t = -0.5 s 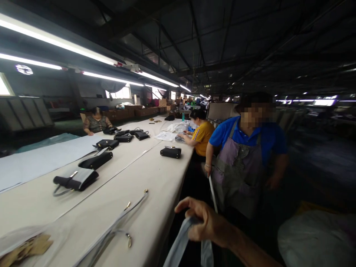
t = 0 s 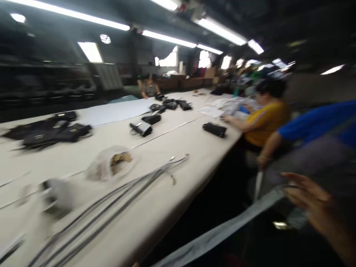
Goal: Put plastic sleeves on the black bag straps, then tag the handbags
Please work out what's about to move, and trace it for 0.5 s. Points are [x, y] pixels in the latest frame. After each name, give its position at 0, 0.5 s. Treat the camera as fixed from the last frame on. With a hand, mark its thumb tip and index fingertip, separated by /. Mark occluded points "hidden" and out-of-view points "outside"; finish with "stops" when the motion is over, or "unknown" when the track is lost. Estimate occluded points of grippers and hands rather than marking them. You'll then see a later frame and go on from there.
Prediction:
black bag strap with gold clasps: [184, 212] [143, 220]
long translucent plastic sleeve: [175, 221] [135, 230]

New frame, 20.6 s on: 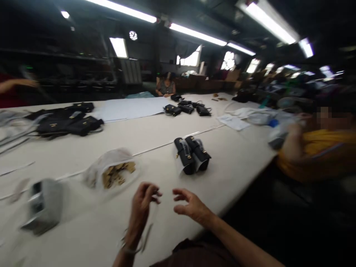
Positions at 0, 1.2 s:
right hand: [174, 208]/[173, 192] [186, 181]/[186, 180]

